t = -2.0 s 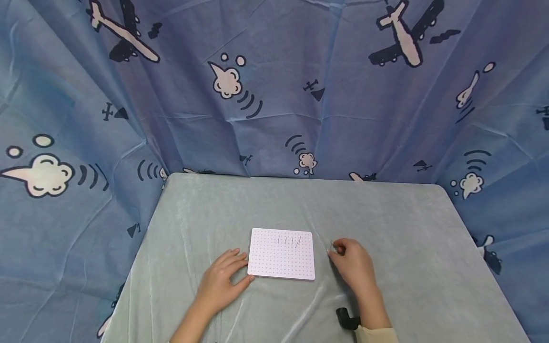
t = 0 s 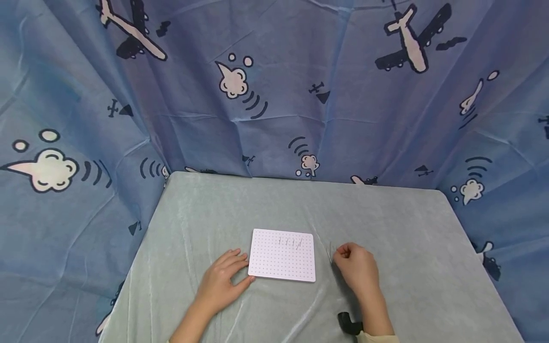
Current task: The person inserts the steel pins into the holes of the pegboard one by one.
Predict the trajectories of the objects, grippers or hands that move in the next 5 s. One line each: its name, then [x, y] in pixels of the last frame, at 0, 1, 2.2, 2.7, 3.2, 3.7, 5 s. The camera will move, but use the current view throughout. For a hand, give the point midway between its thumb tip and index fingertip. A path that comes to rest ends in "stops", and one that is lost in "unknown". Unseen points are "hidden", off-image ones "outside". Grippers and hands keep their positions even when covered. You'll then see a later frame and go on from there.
steel pin: [334, 256] [304, 248] stops
right hand: [347, 255] [317, 249] [313, 251] [313, 252] [317, 249] [338, 250] [347, 258]

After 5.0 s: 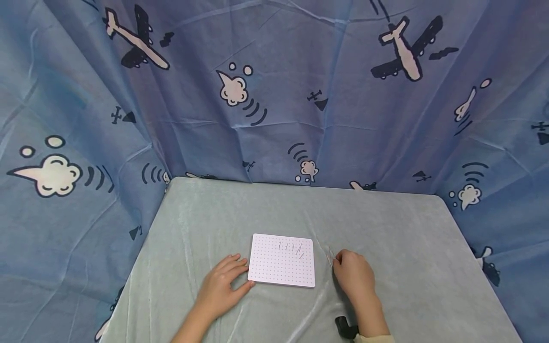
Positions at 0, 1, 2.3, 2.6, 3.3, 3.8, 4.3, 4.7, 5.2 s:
steel pin: hidden [334, 257] [305, 252] stops
right hand: [345, 262] [347, 263] [318, 252] [317, 252] [316, 253] [315, 254] [328, 252] [337, 257] [337, 259]

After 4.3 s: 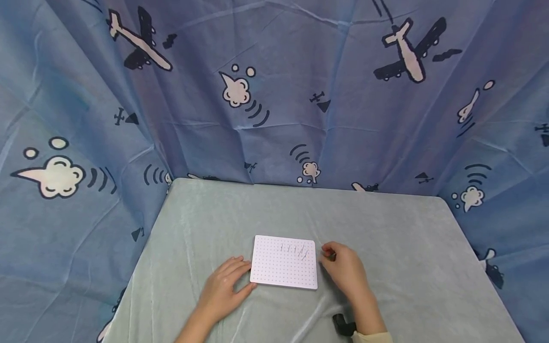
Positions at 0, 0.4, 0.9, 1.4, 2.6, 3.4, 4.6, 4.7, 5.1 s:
steel pin: hidden hidden hidden hidden [330, 253] [313, 252] [305, 256] stops
right hand: [330, 254] [340, 258] [339, 261] [339, 265] [341, 251] [325, 251] [317, 258] stops

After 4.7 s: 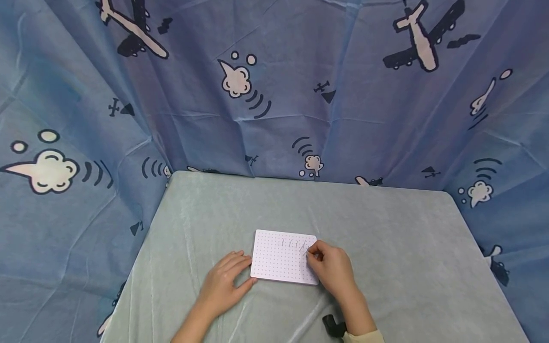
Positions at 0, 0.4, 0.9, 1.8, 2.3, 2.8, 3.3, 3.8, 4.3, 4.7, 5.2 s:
steel pin: hidden hidden hidden hidden hidden hidden [329, 257] [322, 249] [314, 245] stops
right hand: [319, 255] [319, 255] [335, 249] [338, 258] [339, 259] [340, 261] [340, 255] [334, 246] [326, 245] stops

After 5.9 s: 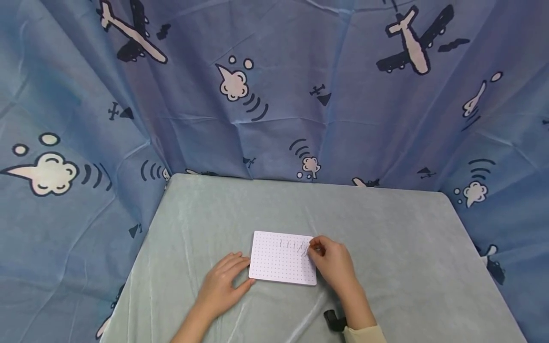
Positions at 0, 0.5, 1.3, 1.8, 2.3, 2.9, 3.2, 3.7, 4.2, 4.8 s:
steel pin: hidden hidden hidden hidden [321, 254] [314, 250] [312, 249] [310, 250] stops
right hand: [319, 247] [333, 252] [336, 260] [337, 261] [336, 254] [327, 247] [324, 248] [321, 251] stops

